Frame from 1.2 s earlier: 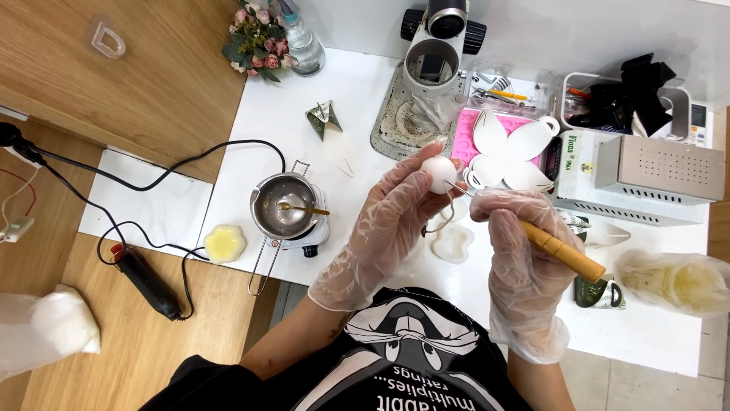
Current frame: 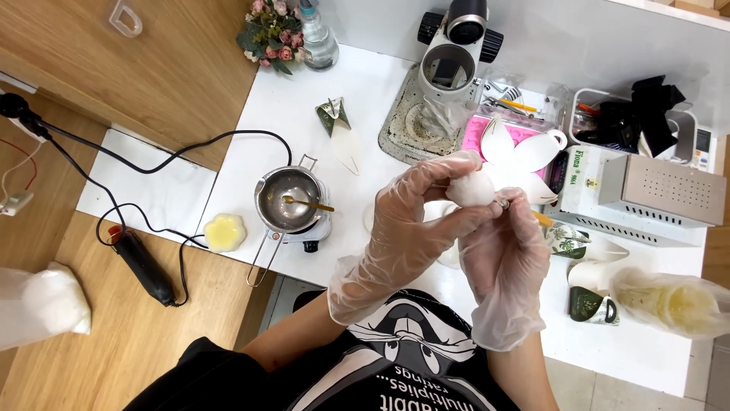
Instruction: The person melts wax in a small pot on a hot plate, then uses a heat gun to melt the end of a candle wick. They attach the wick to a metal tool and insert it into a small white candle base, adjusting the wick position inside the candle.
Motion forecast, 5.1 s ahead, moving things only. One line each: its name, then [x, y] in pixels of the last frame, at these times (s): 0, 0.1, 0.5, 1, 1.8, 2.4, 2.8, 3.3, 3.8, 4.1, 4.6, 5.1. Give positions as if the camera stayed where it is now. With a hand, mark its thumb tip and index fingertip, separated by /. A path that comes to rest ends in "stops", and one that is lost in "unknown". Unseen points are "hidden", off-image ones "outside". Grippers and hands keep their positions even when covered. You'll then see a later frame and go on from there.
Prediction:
small white round candle: [471, 188] [473, 189] [477, 193] [479, 194] [475, 191] [465, 186] [481, 198] [473, 202] [461, 200] [439, 195] [418, 204] [417, 205]
wooden-handled metal awl: [541, 218] [538, 216] hidden hidden [536, 220] [549, 215] [522, 208] [518, 211] [519, 218] [493, 210] [473, 216] [468, 215]
white candle wick with metal tab: [500, 203] [500, 203] [502, 205] [503, 206] [502, 204] hidden hidden hidden hidden [456, 219] [437, 226] hidden
left hand: [486, 215]/[467, 167] [489, 218]/[471, 166] [493, 218]/[476, 165] [494, 221]/[478, 172] [491, 216]/[471, 171] [485, 212]/[465, 162] [485, 218]/[478, 175] [461, 191]/[456, 184] [449, 196]/[441, 184] [314, 162]/[317, 158] [313, 177]/[317, 167] [395, 207]/[394, 188]
right hand: [525, 205]/[514, 197] [522, 205]/[509, 197] [523, 203]/[507, 195] [523, 203]/[503, 191] [524, 204]/[505, 193] [548, 196]/[532, 175] [511, 201]/[494, 177] [503, 198]/[487, 181] [491, 190]/[469, 183] [468, 183]/[445, 179] [444, 191]/[423, 186] [442, 197]/[431, 185]

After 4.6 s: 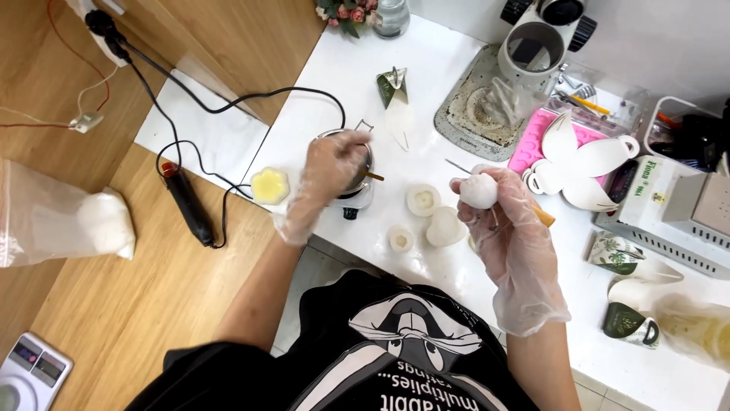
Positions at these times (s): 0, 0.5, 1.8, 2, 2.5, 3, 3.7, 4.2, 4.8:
small white round candle: [479, 191] [482, 191] [495, 193] [498, 192] [468, 180] [475, 185] [472, 190] [478, 197] [493, 199]
wooden-handled metal awl: [538, 212] [537, 210] [553, 213] [556, 213] [529, 213] [535, 219] [525, 219] [520, 227] [529, 222]
white candle wick with metal tab: [495, 217] hidden [470, 180] [469, 176] [437, 157] [442, 157] [443, 155] [451, 169] [474, 174]
left hand: [363, 149]/[369, 140] [462, 188]/[469, 168] [455, 176]/[457, 167] [475, 197]/[482, 141] [447, 158]/[459, 160] [450, 158]/[461, 156] [456, 163]/[465, 151] [469, 182]/[474, 175] [455, 160]/[461, 153]
right hand: [512, 182]/[487, 174] [513, 186]/[501, 172] [525, 186]/[508, 172] [527, 186]/[513, 172] [480, 220]/[494, 172] [481, 211]/[501, 182] [478, 210]/[499, 174] [465, 224]/[501, 177] [480, 217]/[503, 180]

